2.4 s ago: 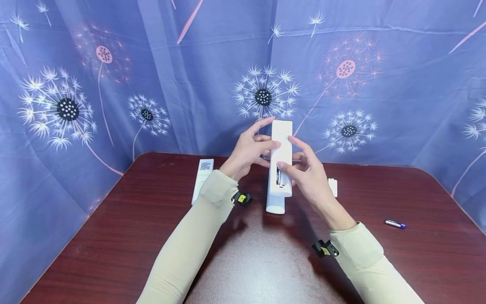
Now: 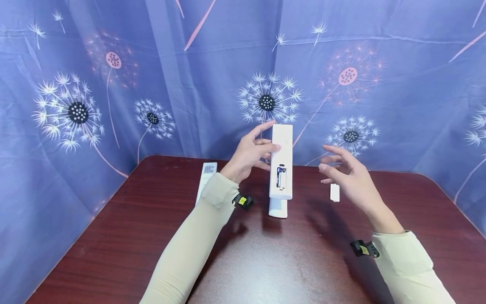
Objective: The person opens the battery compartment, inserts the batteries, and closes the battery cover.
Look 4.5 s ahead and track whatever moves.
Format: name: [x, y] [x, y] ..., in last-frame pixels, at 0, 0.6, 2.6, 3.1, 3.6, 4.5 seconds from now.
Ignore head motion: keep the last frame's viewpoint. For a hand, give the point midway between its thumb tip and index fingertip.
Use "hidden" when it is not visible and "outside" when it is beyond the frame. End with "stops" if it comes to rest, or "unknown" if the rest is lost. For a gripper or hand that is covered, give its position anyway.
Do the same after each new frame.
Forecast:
blue and silver battery: [396, 228] [396, 228] hidden [390, 222] [389, 221] [382, 223]
right hand: [324, 155] [343, 171] unknown

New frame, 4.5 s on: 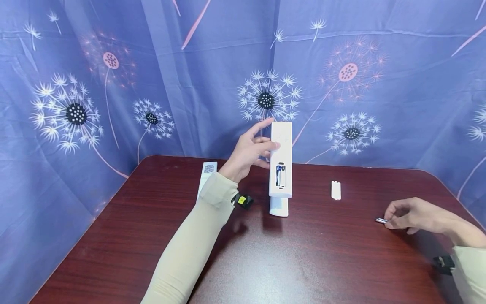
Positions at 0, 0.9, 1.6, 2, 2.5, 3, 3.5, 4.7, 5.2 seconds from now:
blue and silver battery: [384, 221] [350, 176] [336, 168] [318, 165] [301, 169] [289, 174] [285, 176] [288, 174] [287, 173]
right hand: [391, 222] [352, 175] [338, 167] [321, 161] [305, 167] [291, 172] [290, 179] [291, 172] [292, 164]

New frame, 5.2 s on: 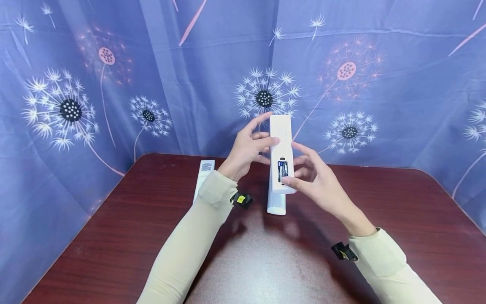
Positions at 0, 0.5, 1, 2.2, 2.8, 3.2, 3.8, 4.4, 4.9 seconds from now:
right hand: [290, 163] [291, 162] [291, 161] [317, 149] [329, 162] [336, 169] [335, 185] stops

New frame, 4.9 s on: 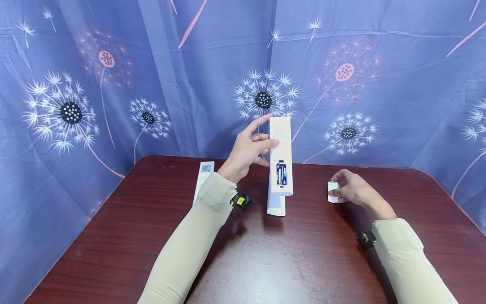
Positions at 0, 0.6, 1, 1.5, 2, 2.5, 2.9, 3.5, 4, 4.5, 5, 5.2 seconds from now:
white remote control: [281, 155] [281, 156] [281, 157] [283, 158] [283, 158] [282, 158] [283, 159] [284, 157] [289, 161] [290, 163] stops
white battery cover: [333, 192] [325, 176] [319, 166] [305, 168] [293, 172] [284, 177] [284, 178] [285, 178] [288, 182] [289, 183] stops
left hand: [278, 128] [278, 128] [278, 129] [280, 130] [280, 130] [280, 131] [281, 131] [281, 129] [288, 132] [289, 134] stops
right hand: [334, 189] [326, 172] [321, 162] [308, 163] [296, 168] [287, 174] [286, 175] [293, 158] [299, 152] stops

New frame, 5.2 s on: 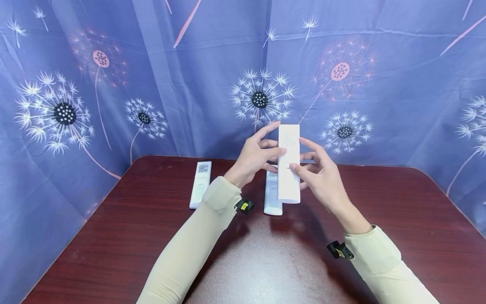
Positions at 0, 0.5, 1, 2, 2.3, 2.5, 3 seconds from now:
white remote control: [289, 163] [295, 164] [303, 166] [315, 186] [316, 190] [317, 191] hidden
white battery cover: [289, 183] [295, 183] [301, 183] [314, 201] [315, 204] [316, 205] hidden
left hand: [286, 136] [293, 141] [303, 144] [316, 168] [317, 174] [318, 176] unknown
right hand: [298, 152] [305, 152] [314, 153] [324, 174] [326, 179] [326, 181] unknown

